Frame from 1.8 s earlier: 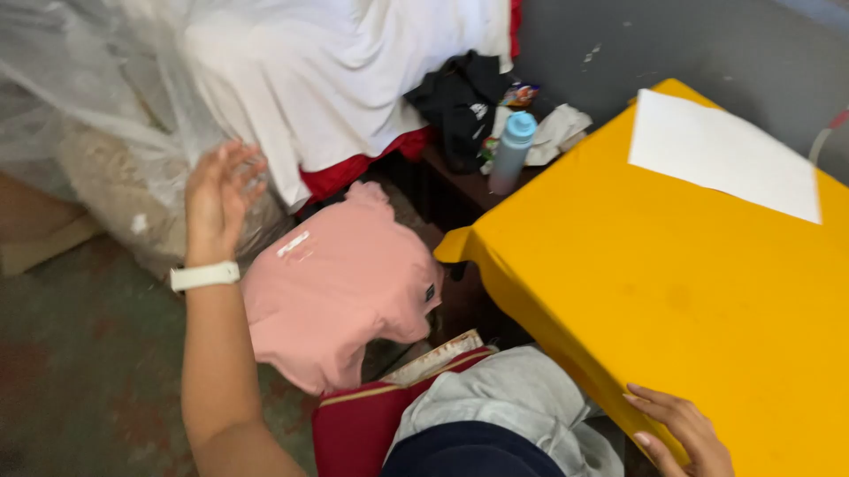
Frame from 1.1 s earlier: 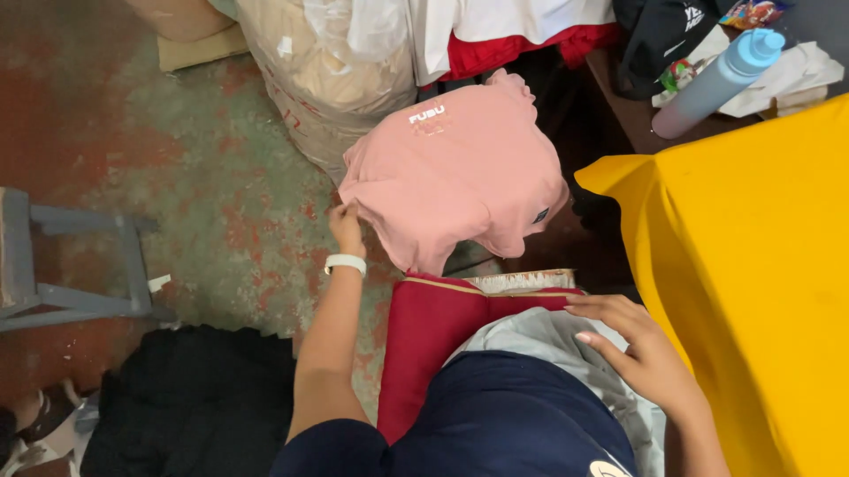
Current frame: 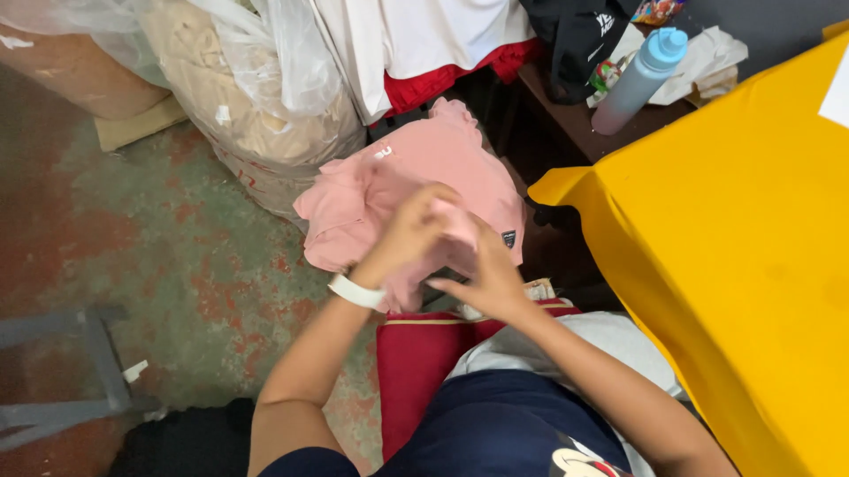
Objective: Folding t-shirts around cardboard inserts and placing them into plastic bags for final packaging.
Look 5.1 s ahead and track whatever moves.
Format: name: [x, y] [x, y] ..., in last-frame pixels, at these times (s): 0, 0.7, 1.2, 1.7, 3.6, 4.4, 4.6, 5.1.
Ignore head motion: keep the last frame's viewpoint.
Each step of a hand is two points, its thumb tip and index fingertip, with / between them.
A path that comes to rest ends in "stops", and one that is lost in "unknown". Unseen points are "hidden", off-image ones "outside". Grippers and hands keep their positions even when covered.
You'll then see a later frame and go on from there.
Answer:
pink t-shirt: [411, 212] outside outside outside outside outside outside outside
right hand: [418, 284]/[453, 209] [558, 86]/[586, 81] outside outside outside [706, 228]/[695, 208] outside/[838, 150] [823, 104]/[838, 95]

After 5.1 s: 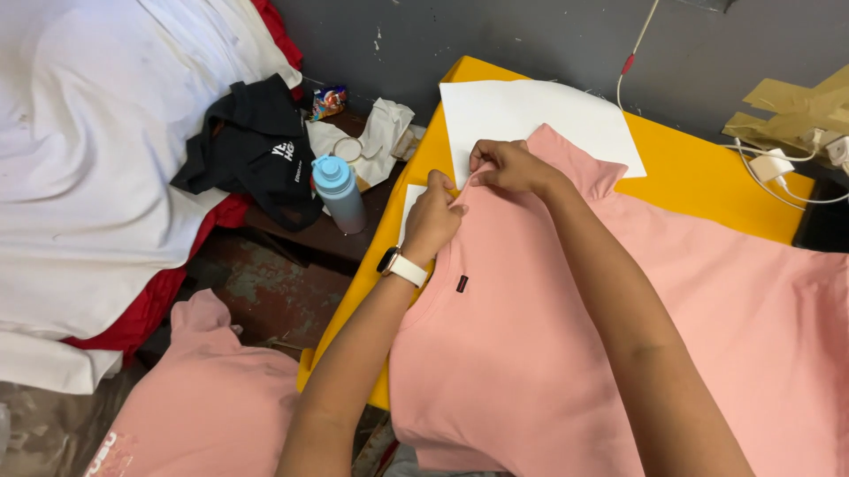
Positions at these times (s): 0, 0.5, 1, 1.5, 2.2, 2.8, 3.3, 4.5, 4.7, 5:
pink t-shirt: [604, 325] [593, 301] [586, 301] [605, 297] [616, 332] [672, 363] stops
cardboard insert: outside outside outside outside outside outside outside [657, 441] [637, 438] [541, 360]
left hand: [464, 211]/[450, 190] [458, 198]/[451, 194] [461, 198]/[452, 190] [472, 239]/[468, 205] [433, 202]/[441, 188] [462, 331]/[463, 282] [452, 399]/[462, 353] [554, 433]/[555, 392] [543, 448]/[538, 413] [451, 391]/[444, 369]
right hand: [471, 184]/[476, 171] [561, 125]/[566, 119] [487, 160]/[490, 162] [487, 183]/[488, 170] [549, 160]/[537, 139] outside outside [676, 425]/[687, 386] [679, 387]/[688, 362] [583, 309]/[591, 288]

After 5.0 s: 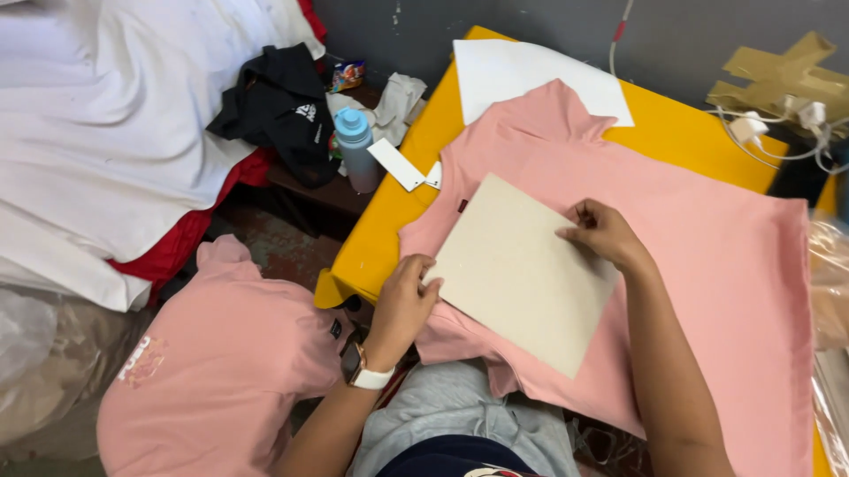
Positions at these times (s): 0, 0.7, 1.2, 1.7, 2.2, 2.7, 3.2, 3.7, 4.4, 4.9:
pink t-shirt: [637, 238] [637, 238] [614, 266] [607, 258] [602, 257] [609, 252] [610, 254] [608, 254] [607, 225] [606, 228]
cardboard insert: [521, 272] [486, 223] [513, 191] stops
left hand: [441, 284]/[435, 266] [405, 268]/[384, 263] [445, 369]/[443, 332] [444, 378]/[455, 347] [439, 377]/[454, 346] [477, 199]/[478, 209] [471, 183]/[469, 191] [481, 180]/[475, 189] stops
right hand: [561, 236]/[570, 221] [508, 205]/[513, 169] [473, 265]/[460, 225] [477, 264]/[459, 230] [476, 265]/[457, 232] [490, 241]/[477, 216] [524, 262]/[499, 238] [657, 456]/[692, 409] [798, 331]/[800, 336] [791, 336]/[818, 349]

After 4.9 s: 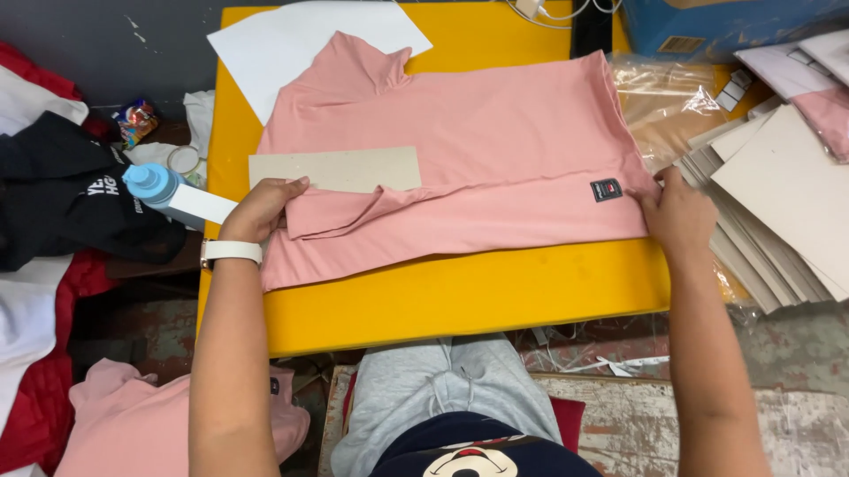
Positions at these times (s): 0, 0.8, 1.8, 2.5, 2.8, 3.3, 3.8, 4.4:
pink t-shirt: [458, 159] [471, 168] [460, 167] [469, 197] [467, 198] [459, 202] stops
left hand: [309, 178]/[313, 189] [316, 186]/[318, 190] [313, 191]/[299, 170] [265, 151]/[250, 161] [329, 177]/[311, 161] [368, 196]/[326, 167] [365, 196]/[325, 164] [331, 204]/[337, 198]
right hand: [635, 181]/[658, 180] [355, 215]/[350, 215] [324, 63]/[330, 64] [324, 307]/[340, 288] [327, 306]/[342, 285] [539, 103]/[524, 86] [665, 176]/[656, 157] [482, 226]/[463, 221]

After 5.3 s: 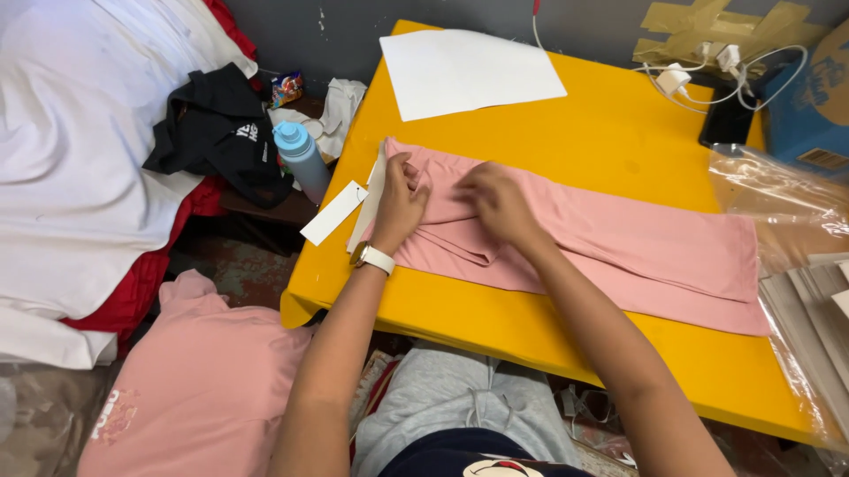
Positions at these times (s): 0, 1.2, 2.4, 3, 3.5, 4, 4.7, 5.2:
pink t-shirt: [564, 238] [560, 242] [559, 243] [520, 236] [518, 232] [406, 209] [530, 245] [565, 274]
left hand: [424, 190]/[409, 156] [392, 131]/[392, 134] [360, 244]/[336, 236] [406, 211]/[395, 181] [426, 221]/[420, 190] [402, 212]/[399, 185] [471, 216]/[487, 207] [529, 207]/[506, 211]
right hand: [479, 196]/[462, 184] [413, 216]/[408, 187] [413, 230]/[404, 203] [614, 247]/[618, 217] [694, 235]/[700, 224] [421, 73]/[425, 58] [624, 303]/[634, 305] [617, 227]/[628, 221]

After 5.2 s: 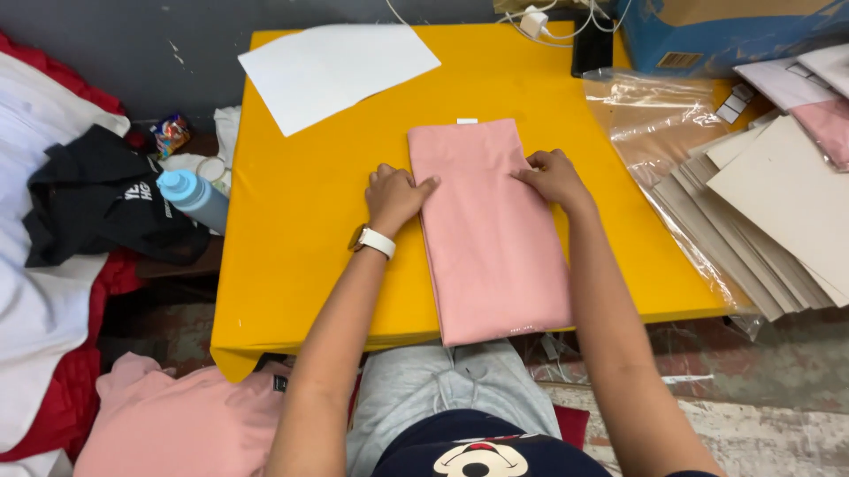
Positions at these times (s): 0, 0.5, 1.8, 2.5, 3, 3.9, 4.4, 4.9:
pink t-shirt: [488, 232] [483, 231] [487, 228] [534, 52] [515, 189] [512, 183] [506, 178] [503, 185]
left hand: [432, 179]/[414, 190] [419, 170]/[408, 172] [422, 174]/[417, 173] [434, 74]/[414, 63] [478, 268]/[472, 233] [502, 231]/[499, 231] [495, 236]/[496, 239] [534, 272]/[540, 249]
right hand: [519, 173]/[529, 164] [536, 162]/[541, 162] [541, 160]/[543, 165] [639, 51]/[674, 36] [538, 283]/[529, 268] [494, 257]/[499, 251] [488, 249]/[490, 237] [544, 221]/[553, 207]

